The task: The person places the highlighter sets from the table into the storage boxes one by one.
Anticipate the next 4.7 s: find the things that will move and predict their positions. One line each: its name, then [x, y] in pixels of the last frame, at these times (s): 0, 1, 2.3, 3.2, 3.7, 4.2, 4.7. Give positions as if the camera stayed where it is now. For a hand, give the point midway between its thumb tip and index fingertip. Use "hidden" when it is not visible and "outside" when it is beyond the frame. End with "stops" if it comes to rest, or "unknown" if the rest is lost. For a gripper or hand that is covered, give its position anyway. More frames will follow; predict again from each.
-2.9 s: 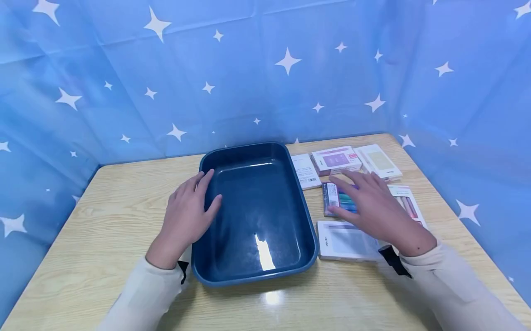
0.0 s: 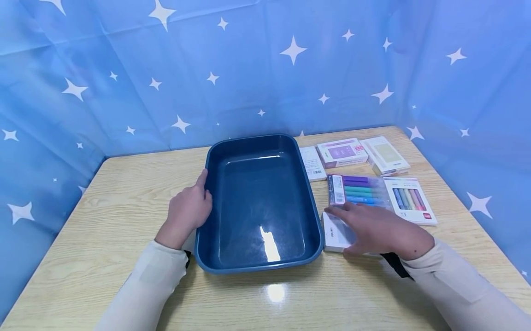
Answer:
white highlighter box with pale front panel: [352, 233] [356, 213] [325, 208] [315, 212] [314, 217] stops
right hand: [338, 234] [347, 210] [317, 208] [307, 216] [308, 221] stops

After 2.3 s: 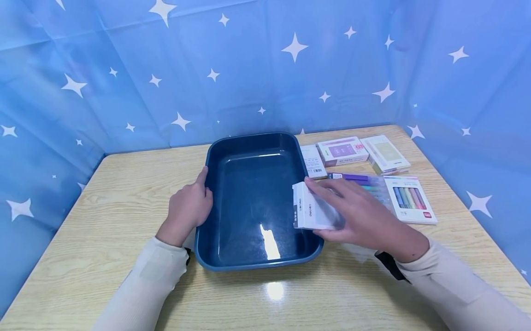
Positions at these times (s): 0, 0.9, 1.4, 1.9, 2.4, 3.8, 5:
white highlighter box with pale front panel: [326, 207] [316, 211] [315, 215] [313, 216] [313, 217] [295, 217] [283, 221]
right hand: [318, 207] [308, 214] [308, 219] [307, 221] [307, 223] [288, 222] [276, 226]

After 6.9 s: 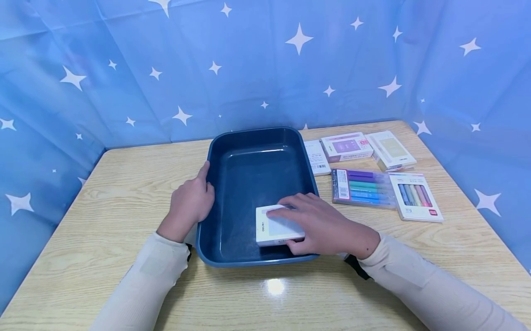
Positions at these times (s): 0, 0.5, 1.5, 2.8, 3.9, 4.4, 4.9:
white highlighter box with pale front panel: [286, 224] [286, 225] [285, 229] [281, 234] stops
right hand: [283, 229] [284, 230] [285, 235] [287, 236] [288, 229] [294, 221] [301, 210]

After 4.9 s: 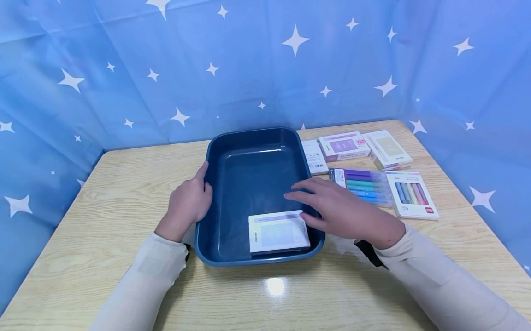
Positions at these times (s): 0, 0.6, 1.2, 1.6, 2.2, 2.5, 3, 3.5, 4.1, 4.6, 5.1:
right hand: [299, 209] [310, 200] [315, 191] [320, 189] [327, 189] [332, 188] [338, 187] stops

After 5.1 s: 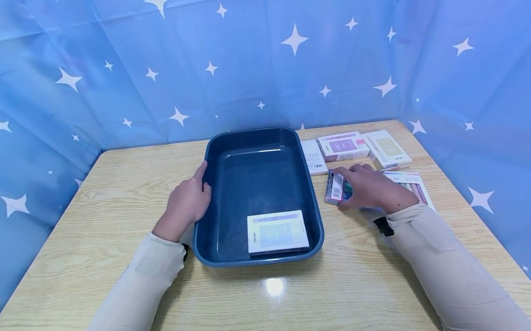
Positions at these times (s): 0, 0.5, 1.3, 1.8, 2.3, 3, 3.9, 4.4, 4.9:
clear pack of purple, green and blue highlighters: [356, 191] [354, 193] [351, 194] [348, 187] [346, 182] [334, 178] [319, 180] [313, 182] [310, 183]
right hand: [341, 190] [340, 191] [339, 191] [334, 183] [333, 178] [323, 174] [308, 177] [306, 185] [306, 188]

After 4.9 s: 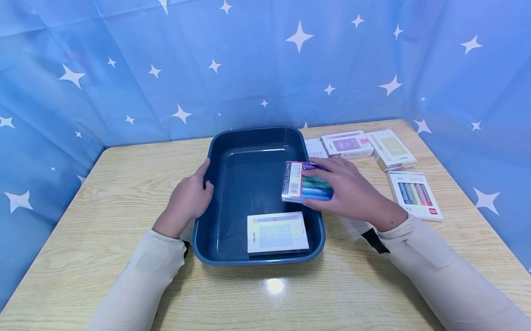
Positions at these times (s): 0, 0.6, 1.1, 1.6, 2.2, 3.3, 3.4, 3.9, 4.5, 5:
clear pack of purple, green and blue highlighters: [314, 183] [311, 182] [309, 183] [303, 184] [297, 185] [279, 188] [278, 190] stops
right hand: [310, 188] [308, 188] [306, 189] [301, 191] [294, 190] [275, 195] [274, 196] [272, 199] unknown

